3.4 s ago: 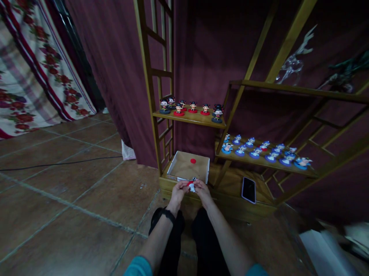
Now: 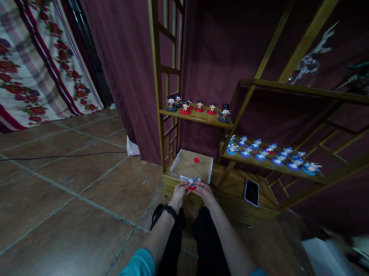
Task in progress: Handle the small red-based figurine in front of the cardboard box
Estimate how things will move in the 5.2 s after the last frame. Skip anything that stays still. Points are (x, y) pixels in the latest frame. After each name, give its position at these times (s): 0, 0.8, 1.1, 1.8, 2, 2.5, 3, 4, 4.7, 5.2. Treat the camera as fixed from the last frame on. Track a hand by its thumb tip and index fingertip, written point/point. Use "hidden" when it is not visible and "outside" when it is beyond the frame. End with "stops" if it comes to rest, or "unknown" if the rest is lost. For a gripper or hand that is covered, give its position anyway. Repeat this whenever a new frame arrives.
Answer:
left hand: (191, 185)/(190, 183) (192, 185)/(191, 183) (194, 187)/(193, 182) (191, 191)/(196, 185) (191, 192)/(196, 185) (192, 193)/(197, 185) (193, 192)/(196, 186) (191, 188)/(190, 186) stops

